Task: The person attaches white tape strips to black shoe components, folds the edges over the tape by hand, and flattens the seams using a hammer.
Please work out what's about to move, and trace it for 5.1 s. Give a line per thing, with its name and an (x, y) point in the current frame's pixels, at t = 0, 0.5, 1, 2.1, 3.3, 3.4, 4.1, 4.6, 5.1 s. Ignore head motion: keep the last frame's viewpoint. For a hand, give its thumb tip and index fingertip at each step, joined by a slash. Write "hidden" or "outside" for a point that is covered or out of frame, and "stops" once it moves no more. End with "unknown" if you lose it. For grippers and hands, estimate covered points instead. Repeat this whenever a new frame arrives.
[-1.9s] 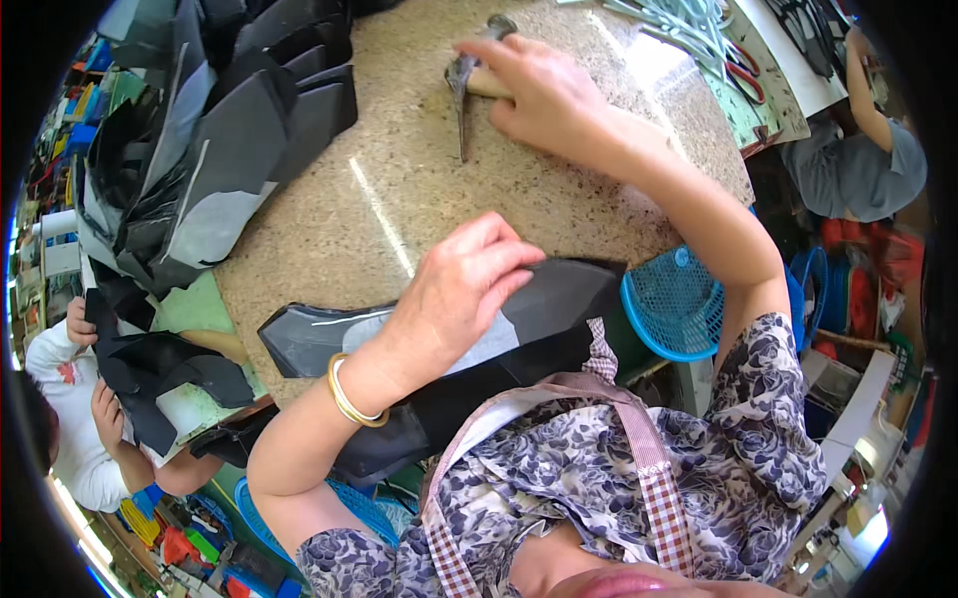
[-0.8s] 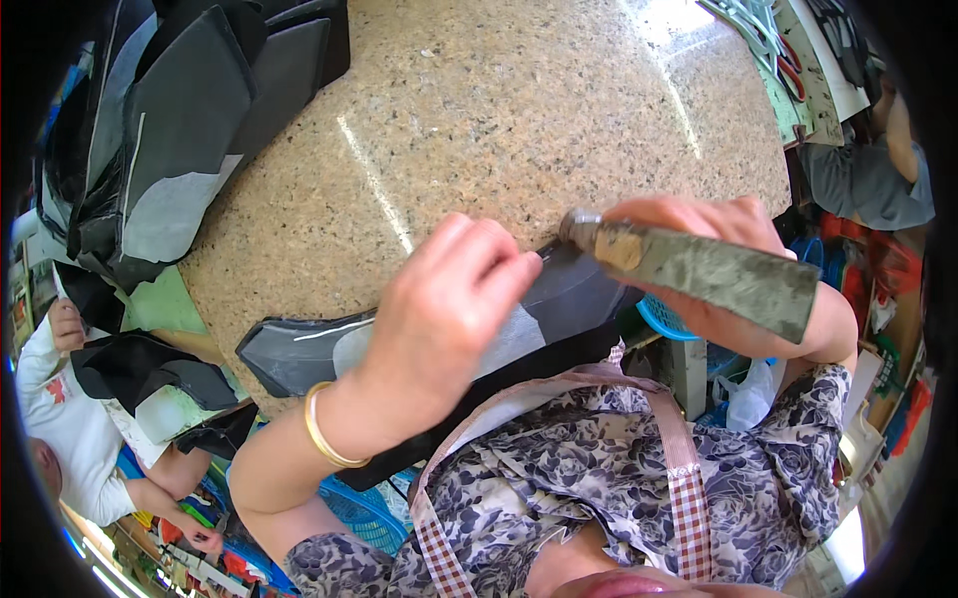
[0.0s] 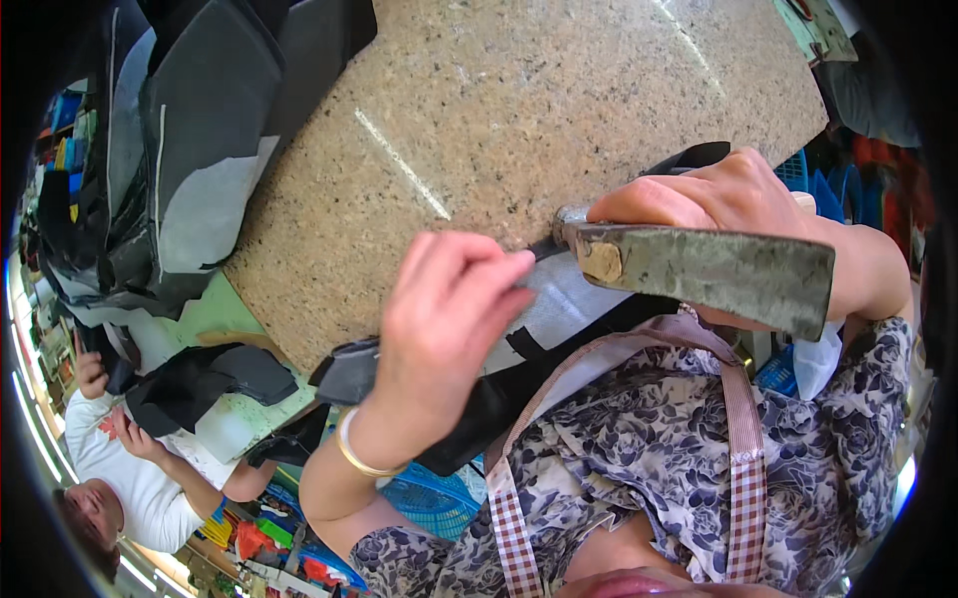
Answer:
hammer with wooden handle: (636, 257) (617, 284) (578, 302) (584, 322) outside stops
black shoe upper with grey patch: (546, 299) (523, 313) (510, 327) (557, 264) (537, 274) (539, 274) (494, 315) (516, 296) (520, 291)
white tape strip: hidden hidden hidden hidden hidden outside (475, 314) (502, 272) (517, 273)
left hand: (514, 302)/(525, 260) (482, 321)/(488, 275) (448, 333)/(463, 305) (470, 323)/(464, 294) (453, 373)/(494, 323) (472, 378)/(496, 317) (430, 333)/(418, 320) (442, 317)/(474, 284) (443, 320)/(452, 282)
right hand: (641, 275)/(605, 212) (606, 293)/(577, 232) (596, 303)/(531, 254) (577, 327)/(541, 275) outside outside (598, 256)/(591, 244) (609, 210)/(604, 197) (670, 155)/(682, 130)

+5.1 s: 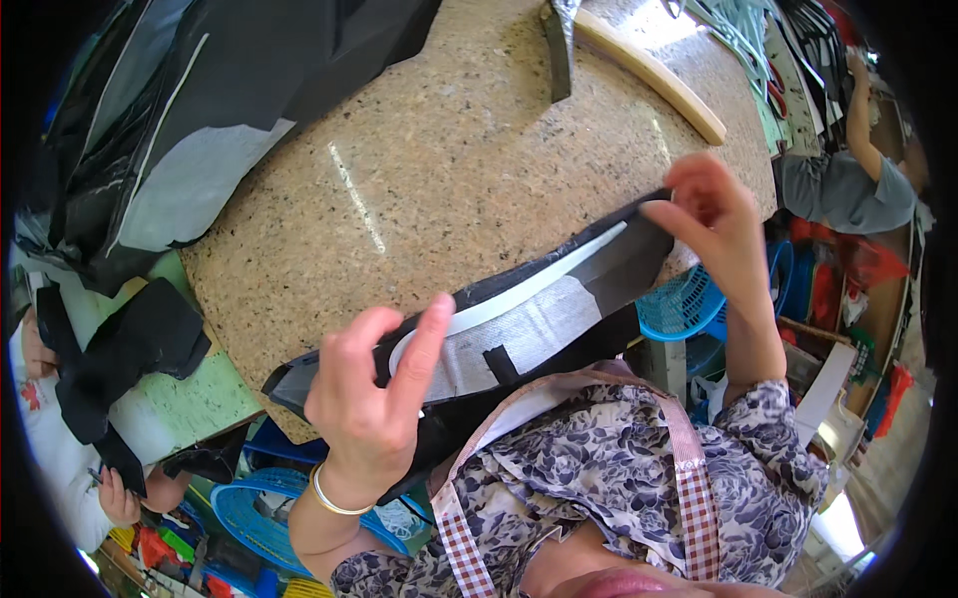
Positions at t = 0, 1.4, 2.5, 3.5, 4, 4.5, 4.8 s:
black shoe upper with grey patch: (501, 321) (442, 271) (472, 277) (499, 328) (479, 327) (508, 303) (524, 281)
white tape strip: (501, 303) (459, 288) (466, 307) hidden hidden hidden hidden
left hand: (414, 342)/(440, 304) (456, 390)/(444, 345) (396, 278)/(415, 251) (489, 360)/(519, 310) (560, 336)/(552, 335) (497, 365)/(506, 333) (387, 344)/(358, 297)
right hand: (650, 218)/(666, 199) (544, 332)/(513, 298) (515, 349)/(517, 338) (613, 307)/(606, 291) (648, 273)/(634, 261) (632, 283)/(639, 212) (483, 330)/(441, 272)

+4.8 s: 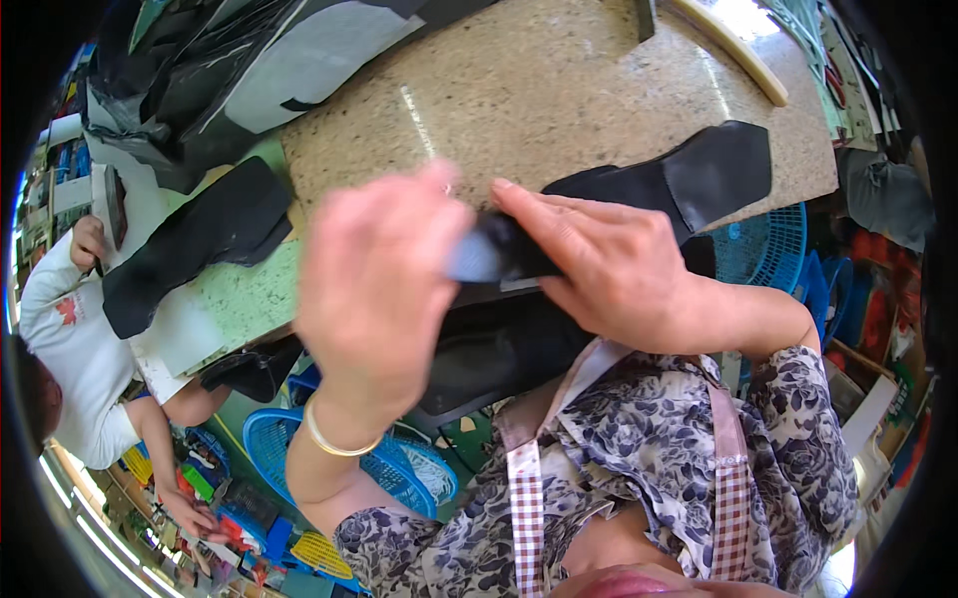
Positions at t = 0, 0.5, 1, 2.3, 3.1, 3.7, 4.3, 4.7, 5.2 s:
hammer with wooden handle: (707, 25) (707, 25) (707, 25) (707, 25) (676, 38) (771, 201) (717, 211) (694, 259) (674, 273)
black shoe upper with grey patch: (584, 217) (545, 246) (545, 238) (352, 25) (338, 25) stops
black shoe upper with grey patch: (516, 347) (516, 347) (516, 347) (516, 347) (490, 327) (546, 273) (575, 274) (593, 280) (594, 276)
left hand: (445, 265)/(424, 200) (414, 258)/(438, 216) (465, 319)/(496, 267) (314, 28)/(284, 1) (481, 295)/(492, 283) (591, 207)/(625, 175) (606, 235)/(615, 206) (587, 257)/(603, 225) (579, 263)/(605, 229)
right hand: (541, 266)/(505, 194) (555, 291)/(507, 250) (579, 305)/(542, 261) (507, 47)/(459, 23) (599, 23)/outside (763, 220)/(755, 156) (730, 231)/(713, 171) (711, 255)/(691, 214) (696, 271)/(694, 222)

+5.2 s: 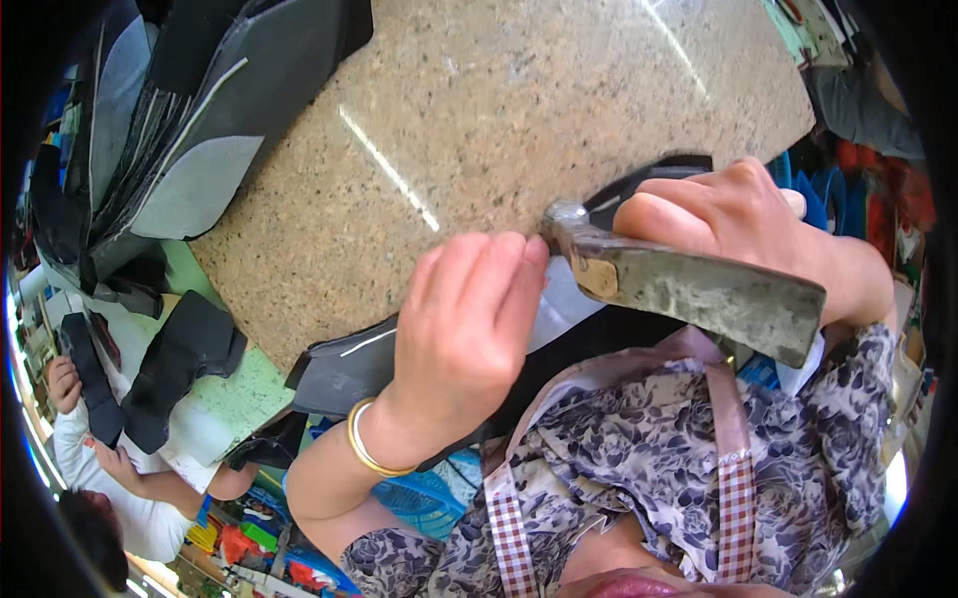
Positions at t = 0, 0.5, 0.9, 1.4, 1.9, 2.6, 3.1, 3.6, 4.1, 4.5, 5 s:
hammer with wooden handle: (636, 275) (626, 300) (596, 298) (552, 305) (581, 298) (538, 355) outside stops
black shoe upper with grey patch: (546, 299) (527, 312) (499, 324) (486, 343) (538, 281) (512, 304) (536, 243) (500, 259) (500, 259) (509, 290) (526, 284)
white tape strip: hidden hidden hidden hidden hidden hidden hidden outside (487, 310) (488, 265) (502, 258)
left hand: (528, 290)/(543, 253) (492, 317)/(509, 282) (454, 334)/(452, 297) (443, 335)/(446, 311) (473, 333)/(469, 305) (444, 373)/(432, 346) (477, 358)/(506, 293) (581, 371)/(596, 282) (446, 329)/(443, 310) (444, 309)/(437, 293) (446, 325)/(479, 283)
right hand: (656, 275)/(640, 224) (614, 281)/(622, 232) (602, 316)/(592, 266) (577, 302)/(530, 283) (592, 310)/(585, 271) (507, 347)/(477, 315) outside outside (604, 260)/(591, 249) (585, 202)/(580, 191) (614, 161)/(625, 135)

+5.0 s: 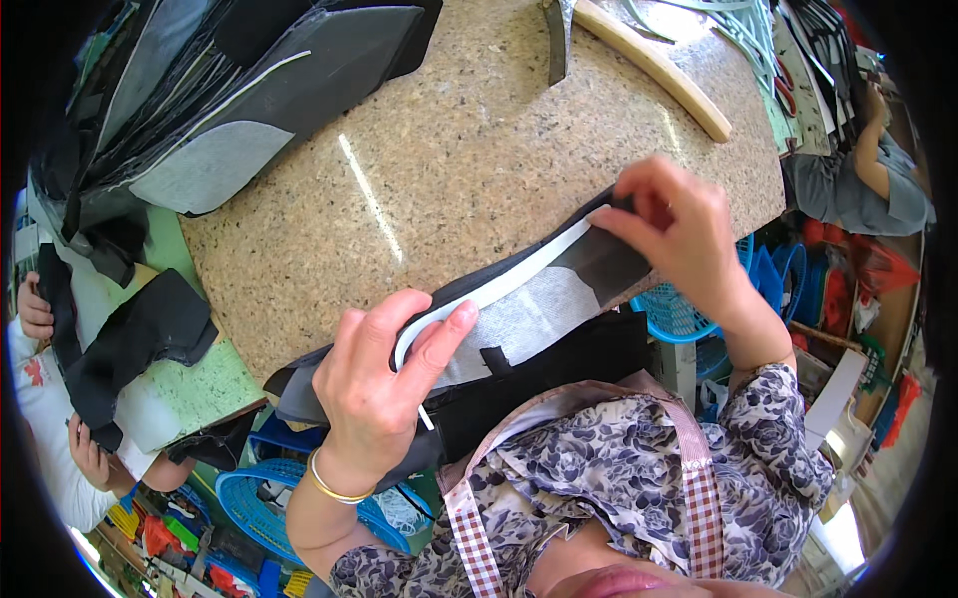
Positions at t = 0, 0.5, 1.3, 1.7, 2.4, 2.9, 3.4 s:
black shoe upper with grey patch: (501, 314) (460, 341) (464, 296) (455, 249) (480, 320) (477, 319) (465, 318)
white tape strip: (494, 287) (436, 322) (381, 315) (468, 270) (392, 343) (345, 391) hidden
left hand: (428, 343)/(473, 308) (376, 373)/(334, 342) (445, 392)/(423, 371) (442, 236)/(407, 165) (492, 340)/(506, 297) (550, 331)/(541, 338) (443, 385)/(432, 367)
right hand: (606, 215)/(622, 195) (516, 349)/(488, 324) (543, 319)/(480, 267) (537, 331)/(503, 295) (621, 287)/(602, 261) (651, 161)/(625, 132) (521, 404)/(457, 315)

